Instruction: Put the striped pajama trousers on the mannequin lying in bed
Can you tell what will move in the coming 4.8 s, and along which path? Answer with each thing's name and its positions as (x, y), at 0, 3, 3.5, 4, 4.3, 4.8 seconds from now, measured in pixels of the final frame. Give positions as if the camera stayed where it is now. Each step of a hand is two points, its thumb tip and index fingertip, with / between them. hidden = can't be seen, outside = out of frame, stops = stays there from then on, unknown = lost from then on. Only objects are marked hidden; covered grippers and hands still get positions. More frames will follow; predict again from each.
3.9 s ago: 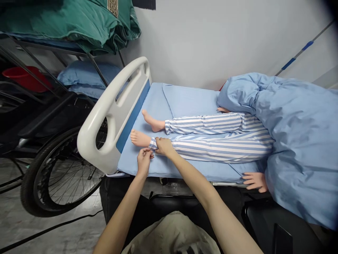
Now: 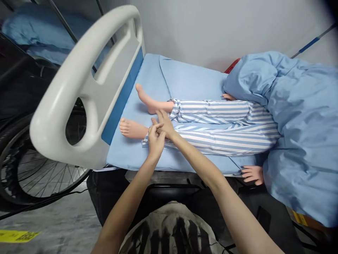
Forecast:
blue and white striped pajama trousers: (222, 134) (227, 140) stops
left hand: (164, 131)/(162, 124) (153, 133)/(155, 130) (152, 135)/(153, 133) (155, 134)/(155, 134) (155, 134)/(156, 135) (154, 135)/(160, 137)
right hand: (152, 118)/(155, 109) (151, 136)/(152, 131) (150, 140)/(152, 135) (152, 136)/(155, 133) (154, 139)/(156, 134) unknown

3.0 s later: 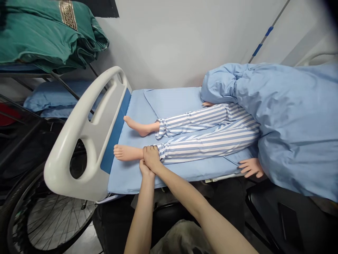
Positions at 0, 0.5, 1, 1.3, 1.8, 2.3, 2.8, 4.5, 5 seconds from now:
left hand: (147, 153)/(148, 150) (147, 155)/(147, 153) (150, 153)/(149, 153) (150, 154)/(151, 154) (148, 154)/(155, 155) (152, 157)/(154, 157) (137, 169)/(136, 167) (129, 119)/(129, 119) (133, 120)/(129, 121)

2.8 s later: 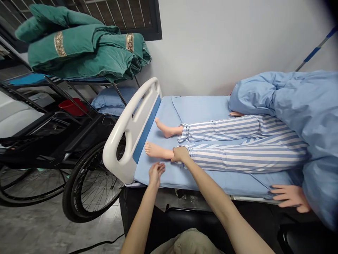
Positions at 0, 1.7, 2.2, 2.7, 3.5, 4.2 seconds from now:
left hand: (159, 165)/(158, 162) (158, 120)/(157, 120) (161, 121)/(157, 122) unknown
right hand: (172, 161)/(175, 153) (169, 135)/(172, 129) (170, 135)/(172, 130) (170, 134)/(171, 130) (170, 148)/(171, 148) (170, 149)/(171, 149)

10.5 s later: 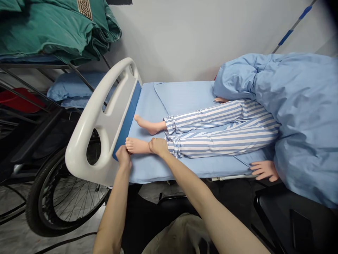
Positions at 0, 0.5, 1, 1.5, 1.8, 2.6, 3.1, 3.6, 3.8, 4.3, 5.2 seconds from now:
blue and white striped pajama trousers: (224, 138) (224, 138) (224, 138) (225, 138) (222, 137) (221, 137) (220, 138) (218, 137) (219, 137) (217, 137) (221, 136)
left hand: (126, 143)/(126, 145) (126, 136)/(129, 136) (125, 136)/(128, 135) (126, 136)/(128, 137) (168, 147)/(168, 139) (163, 154)/(165, 143) unknown
right hand: (152, 142)/(155, 142) (151, 142)/(154, 141) (158, 143)/(158, 140) (172, 142)/(175, 140) (172, 140)/(174, 139) (183, 134)/(182, 133) (187, 135)/(188, 136) (187, 135)/(187, 137) (187, 135)/(187, 137) (187, 135)/(187, 137) (169, 110)/(173, 113)

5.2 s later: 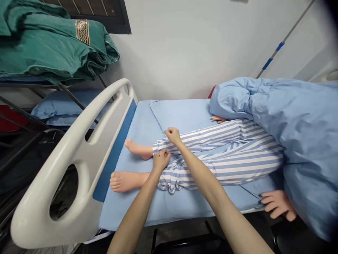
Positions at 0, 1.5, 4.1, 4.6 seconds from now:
blue and white striped pajama trousers: (224, 161) (221, 154) (222, 158) (218, 158)
left hand: (168, 152)/(168, 154) (179, 125)/(179, 128) (206, 119)/(202, 121) (170, 132)/(168, 135)
right hand: (166, 134)/(171, 137) (188, 123)/(192, 127) unknown

